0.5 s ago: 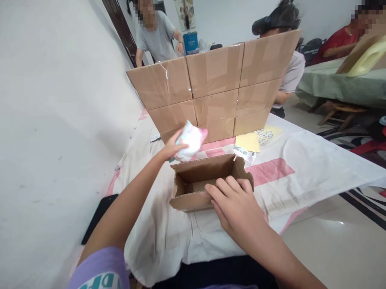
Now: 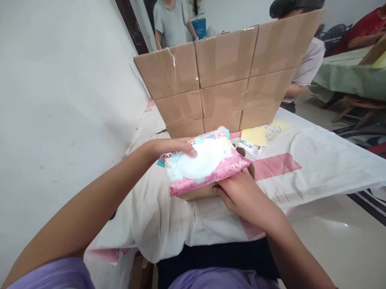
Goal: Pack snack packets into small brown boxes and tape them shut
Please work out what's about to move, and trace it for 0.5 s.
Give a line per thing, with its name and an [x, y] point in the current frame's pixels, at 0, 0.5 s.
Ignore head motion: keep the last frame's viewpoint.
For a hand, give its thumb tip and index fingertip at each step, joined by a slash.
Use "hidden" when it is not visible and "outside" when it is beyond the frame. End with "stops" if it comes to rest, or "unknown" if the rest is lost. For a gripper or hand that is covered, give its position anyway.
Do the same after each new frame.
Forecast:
small brown cardboard box: [204, 191] [205, 183]
pink and blue soft packet: [197, 140] [198, 151]
right hand: [217, 183]/[212, 183] [221, 184]/[203, 172]

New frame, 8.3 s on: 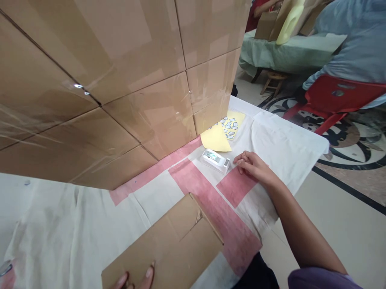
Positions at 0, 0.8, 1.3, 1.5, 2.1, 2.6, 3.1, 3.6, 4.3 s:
small brown cardboard box: hidden hidden [163, 258] [160, 259] [157, 269] [156, 258] [160, 262] [159, 264] [171, 246]
strip of clear tape: hidden [229, 166] [231, 169] [233, 176] [157, 260] [161, 253] [162, 254] [163, 251] [169, 241]
right hand: [236, 162]/[247, 164] [228, 165]/[239, 163] [232, 168]/[244, 163] [234, 173]/[248, 170] [169, 259]/[181, 248] [165, 262]/[177, 255] [166, 250]/[168, 221] [161, 197]/[171, 192] [227, 141]/[230, 141]

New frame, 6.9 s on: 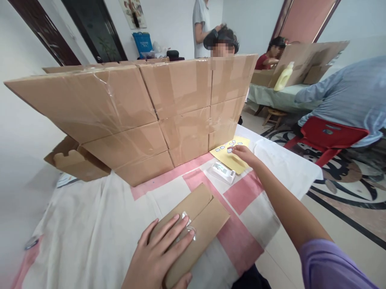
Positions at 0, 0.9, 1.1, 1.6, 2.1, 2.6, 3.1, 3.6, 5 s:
strip of clear tape: [188, 224] [187, 222] [186, 222] [187, 222] [188, 222] [188, 222] [187, 221] [187, 220] [176, 227]
small blue-edged white label: hidden hidden hidden hidden hidden hidden hidden [236, 148] [213, 189]
left hand: [182, 266]/[194, 234] [190, 263]/[193, 233] [191, 264]/[192, 233] [187, 258]/[193, 233] [183, 250]/[194, 232] [184, 254]/[194, 232] [187, 259]/[193, 233] [189, 266]/[194, 230] [181, 261]/[182, 234]
right hand: [231, 151]/[231, 153] [222, 153]/[218, 149] [219, 153]/[215, 151] [220, 152]/[218, 153] [224, 153]/[221, 152] [221, 147]/[221, 146] [238, 151]/[236, 150] [239, 146]/[239, 150] [214, 189]/[216, 191]

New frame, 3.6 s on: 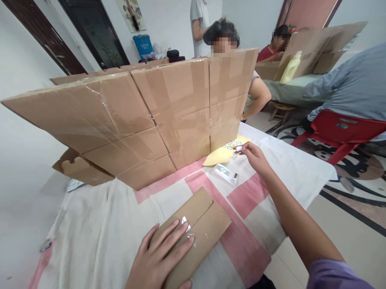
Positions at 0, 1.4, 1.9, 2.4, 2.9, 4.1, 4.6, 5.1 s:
strip of clear tape: [187, 227] [175, 235] [178, 233] [176, 231] [175, 230] [180, 224] stops
small blue-edged white label: [239, 149] [215, 195] [216, 202] [228, 217] hidden hidden hidden hidden
left hand: [189, 276]/[194, 238] [182, 270]/[181, 243] [189, 263]/[182, 240] [168, 247]/[177, 238] [171, 251]/[179, 243] [193, 253]/[187, 244] [195, 258]/[189, 240] [193, 250]/[190, 241]
right hand: [242, 147]/[242, 152] [215, 195]/[218, 195] [218, 201]/[219, 201] [227, 219]/[232, 222] [228, 241]/[234, 250] [221, 253]/[221, 262] unknown

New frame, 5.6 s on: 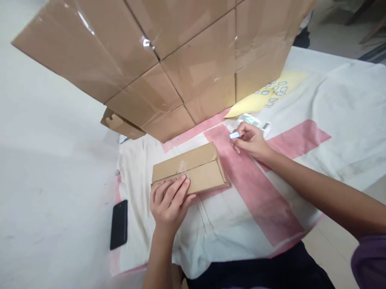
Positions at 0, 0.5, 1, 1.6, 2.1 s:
small brown cardboard box: [189, 172] [195, 172] [184, 182] [191, 174] hidden
small blue-edged white label: [235, 136] [235, 142] [237, 171] [236, 174] [234, 167]
left hand: [192, 190]/[188, 180] [188, 194]/[188, 181] [178, 203]/[173, 190] [187, 201]/[182, 184] unknown
right hand: [230, 140]/[241, 138] [234, 146]/[241, 142] [235, 154]/[240, 148] [233, 175]/[235, 176] [234, 167]/[233, 168]

